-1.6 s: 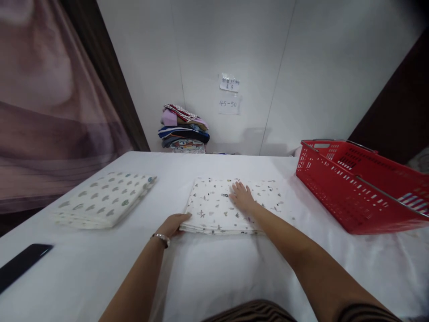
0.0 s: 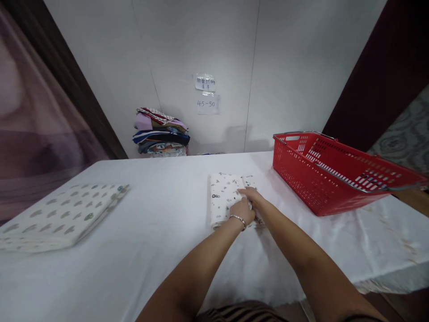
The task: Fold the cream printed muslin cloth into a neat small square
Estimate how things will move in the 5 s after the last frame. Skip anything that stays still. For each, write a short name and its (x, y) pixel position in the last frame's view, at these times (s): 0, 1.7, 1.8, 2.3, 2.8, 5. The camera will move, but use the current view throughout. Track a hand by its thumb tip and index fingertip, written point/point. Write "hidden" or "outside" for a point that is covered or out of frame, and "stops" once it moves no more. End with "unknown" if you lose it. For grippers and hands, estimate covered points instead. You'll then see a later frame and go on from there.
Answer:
cream printed muslin cloth: (232, 196) (239, 197) (239, 198) (241, 198) (242, 196) (216, 203)
left hand: (252, 211)/(246, 204) (277, 214)/(267, 208) (278, 217)/(268, 208) (274, 239)/(279, 233) (234, 226)/(240, 215) (214, 240)/(217, 236)
right hand: (237, 191)/(238, 190) (250, 176)/(253, 170) (250, 177)/(253, 170) (253, 179)/(255, 173) (257, 199)/(256, 190) unknown

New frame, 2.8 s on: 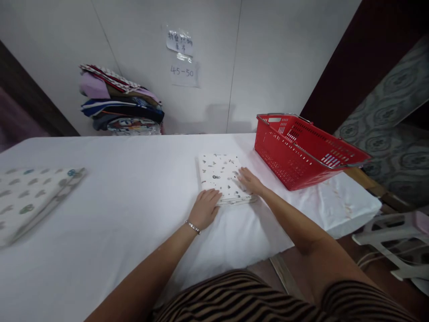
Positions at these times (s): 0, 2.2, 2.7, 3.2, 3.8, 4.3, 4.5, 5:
cream printed muslin cloth: (224, 177) (197, 185) (197, 187) (207, 188) (207, 195) (201, 195) stops
left hand: (216, 206)/(222, 195) (196, 221)/(199, 217) (186, 207)/(175, 203) (188, 205)/(170, 198) (177, 210)/(166, 200) (171, 206)/(166, 208) (171, 194)/(168, 195) (166, 191)/(171, 191)

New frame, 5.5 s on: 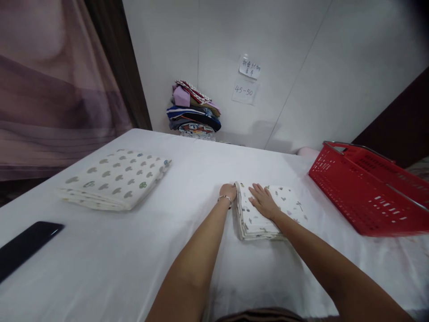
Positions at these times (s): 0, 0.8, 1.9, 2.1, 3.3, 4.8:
left hand: (236, 188)/(238, 192) (236, 187)/(236, 187) (234, 186)/(233, 188) (236, 193)/(234, 199) (241, 215)/(242, 212) (238, 201)/(234, 200)

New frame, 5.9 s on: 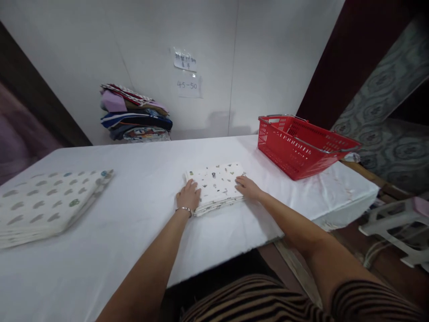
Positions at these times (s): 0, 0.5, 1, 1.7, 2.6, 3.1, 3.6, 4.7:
cream printed muslin cloth: (215, 186) (221, 184) (220, 185) (219, 185) (221, 187) (221, 187) (214, 176) (214, 176)
left hand: (199, 190)/(198, 185) (208, 205)/(206, 196) (202, 209)/(204, 201) (208, 211)/(209, 198) (189, 186)/(182, 184) (194, 175)/(187, 177) (190, 164)/(180, 163) (185, 196)/(186, 195)
right hand: (234, 186)/(232, 183) (256, 184)/(258, 190) (253, 191)/(258, 194) (249, 187)/(247, 182) (245, 175)/(246, 172) (234, 166)/(238, 165) (231, 158)/(236, 155) (192, 191)/(192, 193)

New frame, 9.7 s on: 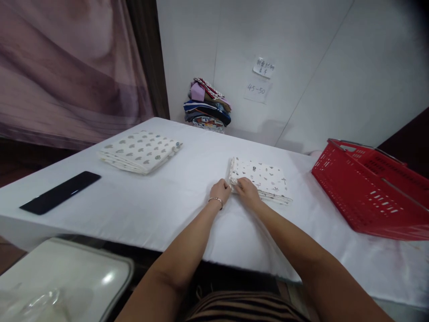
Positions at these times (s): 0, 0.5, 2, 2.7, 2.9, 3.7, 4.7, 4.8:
left hand: (228, 188)/(228, 188) (232, 189)/(231, 191) (233, 188)/(237, 183) (232, 187)/(235, 185) (231, 186)/(234, 184) (230, 188)/(234, 186) (247, 175)/(241, 167) (246, 175)/(241, 167)
right hand: (237, 185)/(236, 184) (239, 182)/(238, 181) (234, 190)/(233, 186) (295, 194)/(291, 197) unknown

